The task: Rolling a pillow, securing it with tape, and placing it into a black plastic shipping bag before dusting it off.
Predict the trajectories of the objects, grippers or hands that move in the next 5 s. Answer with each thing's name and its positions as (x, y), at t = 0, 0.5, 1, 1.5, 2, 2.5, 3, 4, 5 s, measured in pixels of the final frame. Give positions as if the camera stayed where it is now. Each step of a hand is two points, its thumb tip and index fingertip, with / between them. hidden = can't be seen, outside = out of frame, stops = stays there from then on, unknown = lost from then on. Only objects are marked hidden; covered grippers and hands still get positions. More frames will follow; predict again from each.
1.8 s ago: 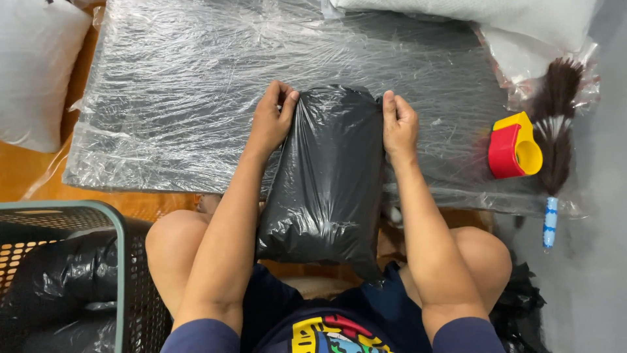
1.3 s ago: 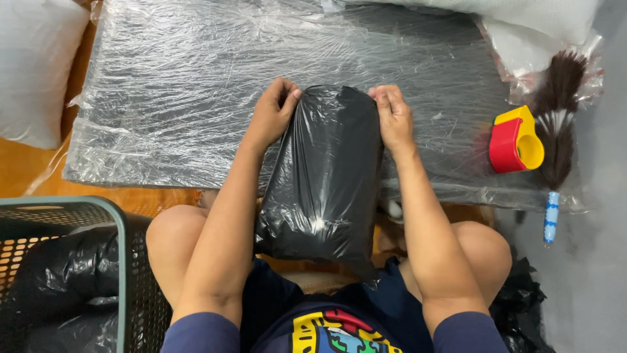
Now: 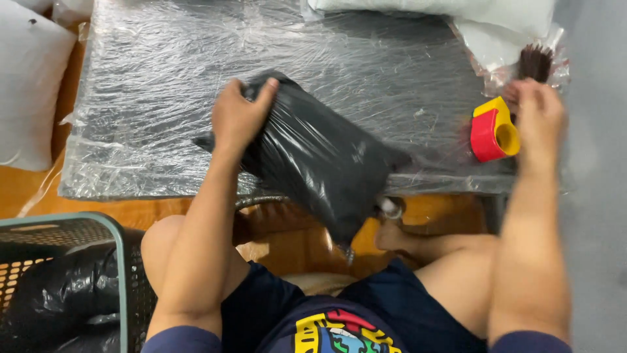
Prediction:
black plastic-wrapped pillow package: (309, 155) (297, 112) (304, 113) (301, 115) (303, 115) (313, 118) (328, 114) (320, 126) (313, 107)
brown feather duster with blue handle: (535, 67) (524, 124) (516, 80) (327, 146) (373, 117) (431, 109) (383, 136) (405, 85) (321, 124)
left hand: (274, 83)/(250, 100) (228, 84)/(222, 101) (234, 80)/(226, 99) (230, 85)/(226, 98) (232, 84)/(232, 101) (236, 92)/(236, 106) (262, 115)/(253, 88) (256, 103)/(255, 114) (235, 72)/(233, 92)
right hand: (521, 91)/(519, 90) (524, 168)/(534, 178) (484, 147)/(485, 148) (368, 203)/(359, 190) (416, 174)/(407, 152) (434, 180)/(437, 152) (467, 169)/(467, 152) (464, 158)/(467, 149) (370, 197)/(371, 182)

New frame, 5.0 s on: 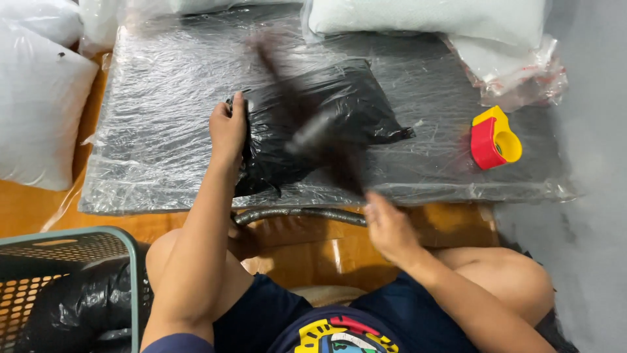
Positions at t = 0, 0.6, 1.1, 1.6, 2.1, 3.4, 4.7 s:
black plastic-wrapped pillow package: (315, 123) (311, 127) (314, 125) (325, 125) (332, 113) (324, 97) (309, 91)
brown feather duster with blue handle: (321, 137) (425, 82) (402, 75) (429, 65) (448, 54) (300, 129) (339, 114)
left hand: (243, 93)/(241, 111) (290, 184)/(242, 173) (271, 170)/(240, 165) (251, 132)/(250, 151) (272, 109)/(240, 103) (232, 87)/(238, 90) (246, 84)/(224, 69)
right hand: (371, 206)/(372, 192) (416, 148)/(419, 145) (398, 133)/(400, 132) (427, 109)/(427, 109) (436, 99)/(435, 98) (357, 200)/(359, 170) (358, 194)/(361, 170)

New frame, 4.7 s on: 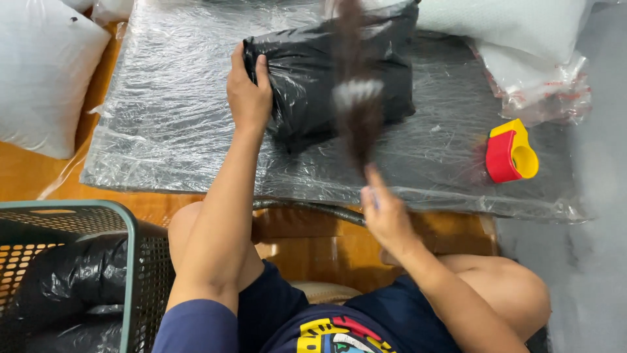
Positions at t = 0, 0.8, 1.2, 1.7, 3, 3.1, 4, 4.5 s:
black plastic-wrapped pillow package: (328, 78) (328, 64) (327, 66) (311, 73) (309, 71) (312, 69) (323, 66) (305, 68)
brown feather duster with blue handle: (359, 106) (325, 114) (319, 116) (393, 88) (408, 87) (382, 91) (305, 126) (392, 92)
left hand: (263, 64)/(241, 45) (278, 78)/(259, 86) (271, 77)/(268, 89) (261, 70)/(261, 83) (276, 84)/(255, 86) (282, 86)/(253, 91) (266, 85)/(265, 93) (258, 92)/(262, 101)
right hand: (369, 191)/(375, 166) (363, 190)/(366, 162) (358, 189)/(358, 166) (418, 164)/(422, 143) (398, 160)/(404, 146) (386, 172)/(392, 154) (367, 189)/(366, 167) (437, 163)/(437, 145)

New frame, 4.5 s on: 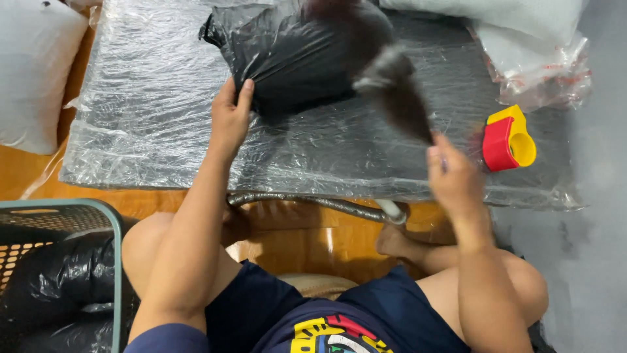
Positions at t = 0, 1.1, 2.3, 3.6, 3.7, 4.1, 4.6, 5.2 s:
black plastic-wrapped pillow package: (299, 56) (287, 83) (305, 79) (308, 69) (323, 67) (305, 87) (306, 93) (325, 99)
brown feather duster with blue handle: (390, 80) (323, 97) (352, 88) (362, 90) (313, 98) (439, 65) (409, 68) (433, 58)
left hand: (250, 81)/(254, 91) (191, 88)/(195, 95) (231, 76)/(234, 98) (251, 79)/(252, 100) (255, 98)/(254, 114) (241, 138)/(237, 145) (230, 50)/(229, 74) (250, 80)/(240, 39)
right hand: (436, 154)/(436, 135) (416, 127)/(415, 114) (400, 161)/(403, 150) (387, 174)/(391, 162) (393, 177)/(395, 163) (451, 150)/(458, 145) (437, 151)/(442, 141) (453, 151)/(458, 141)

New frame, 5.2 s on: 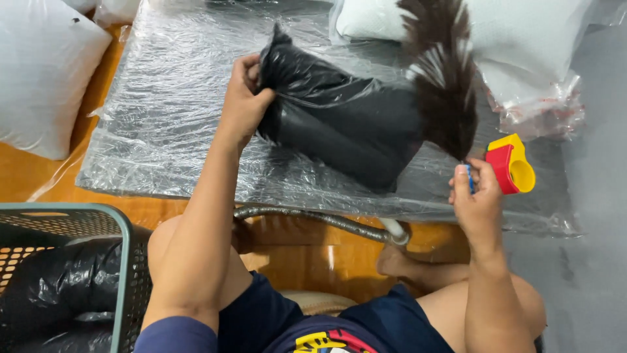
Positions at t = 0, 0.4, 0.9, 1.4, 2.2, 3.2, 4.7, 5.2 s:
black plastic-wrapped pillow package: (338, 116) (337, 125) (337, 139) (324, 142) (318, 131) (330, 153) hidden outside
brown feather duster with blue handle: (443, 83) (437, 83) (436, 109) (393, 115) (619, 129) (556, 196) hidden hidden
left hand: (269, 94)/(264, 57) (262, 66)/(258, 85) (250, 89)/(261, 88) (230, 108)/(237, 118) (250, 95)/(240, 111) (241, 170)/(243, 170) unknown
right hand: (459, 171)/(464, 163) (455, 175)/(460, 165) (483, 180)/(489, 169) (454, 188)/(456, 176) (581, 202)/(598, 184) (404, 164)/(389, 166) unknown

